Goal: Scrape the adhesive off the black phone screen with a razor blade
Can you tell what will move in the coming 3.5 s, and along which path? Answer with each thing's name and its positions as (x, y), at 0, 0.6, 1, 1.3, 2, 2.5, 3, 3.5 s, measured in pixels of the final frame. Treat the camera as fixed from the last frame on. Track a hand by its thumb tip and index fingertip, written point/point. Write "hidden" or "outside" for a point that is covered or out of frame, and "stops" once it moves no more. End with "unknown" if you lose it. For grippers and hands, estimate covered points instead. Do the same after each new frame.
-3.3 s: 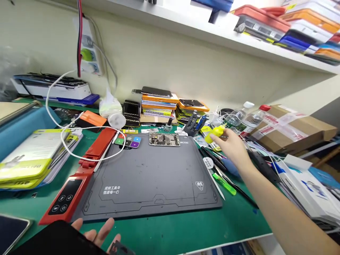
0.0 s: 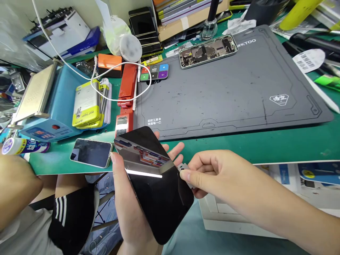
right hand: (179, 171)/(194, 185) (177, 168)/(194, 183) (171, 165)/(189, 183) (170, 169)/(190, 184) (172, 166)/(183, 183) (179, 174)/(194, 186) (175, 170)/(186, 182) (174, 170)/(185, 183)

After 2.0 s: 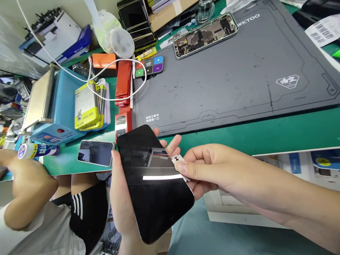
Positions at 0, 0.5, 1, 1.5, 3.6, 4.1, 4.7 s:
black phone screen: (155, 182) (155, 183) (151, 182) (150, 181) hidden (143, 182) (141, 185)
razor blade: (179, 164) (181, 163) (182, 167) (180, 166) (168, 171) (172, 170) (172, 168)
left hand: (123, 147)/(150, 130) (119, 148)/(153, 133) (112, 149)/(150, 132) (113, 148)/(150, 131) unknown
right hand: (170, 162)/(183, 178) (178, 169)/(194, 180) (174, 165)/(186, 176) (173, 166)/(185, 178) (158, 173)/(173, 189) (165, 171)/(178, 184) (179, 180)/(191, 187)

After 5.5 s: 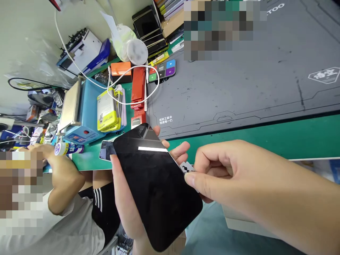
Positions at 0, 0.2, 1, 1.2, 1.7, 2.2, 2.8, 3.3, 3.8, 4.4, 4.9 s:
black phone screen: (157, 186) (155, 185) (155, 184) (156, 183) (152, 182) (150, 183) (155, 181) (154, 181) (153, 186) stops
razor blade: (187, 169) (187, 171) (184, 171) (184, 170) (183, 165) (185, 168) (188, 169) (186, 169) (183, 175) stops
left hand: (119, 149)/(147, 131) (116, 150)/(149, 130) (124, 150)/(151, 131) (125, 149)/(152, 131) (113, 153)/(146, 130) (109, 156)/(141, 131) (118, 151)/(145, 132) (123, 149)/(150, 131) (127, 148)/(155, 132) (134, 152)/(157, 137) (134, 151)/(157, 136)
right hand: (192, 176)/(207, 187) (194, 181)/(206, 192) (179, 172)/(191, 190) (185, 176)/(198, 188) (186, 176)/(204, 188) (186, 177)/(204, 191) (182, 170)/(191, 183) (176, 169)/(188, 182) (170, 179)/(182, 183) (171, 175)/(181, 189) (172, 174)/(183, 189)

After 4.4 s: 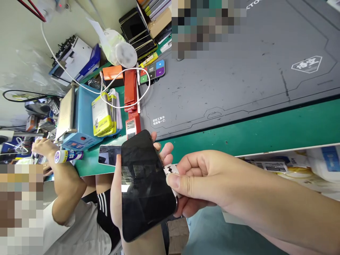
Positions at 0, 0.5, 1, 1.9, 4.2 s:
black phone screen: (147, 186) (147, 186) (148, 187) (148, 186) (168, 179)
left hand: (128, 154)/(150, 138) (127, 154)/(150, 137) (128, 154)/(149, 137) (128, 154)/(149, 137) (128, 149)/(160, 136)
right hand: (162, 174)/(172, 188) (163, 173)/(175, 187) (162, 176)/(176, 191) (165, 174)/(178, 188) (198, 179)/(208, 185)

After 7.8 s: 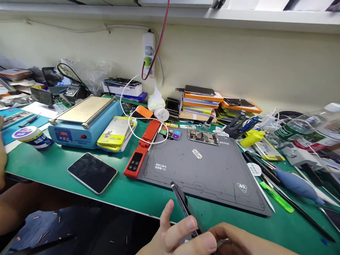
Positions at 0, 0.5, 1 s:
black phone screen: hidden (194, 239) (192, 231)

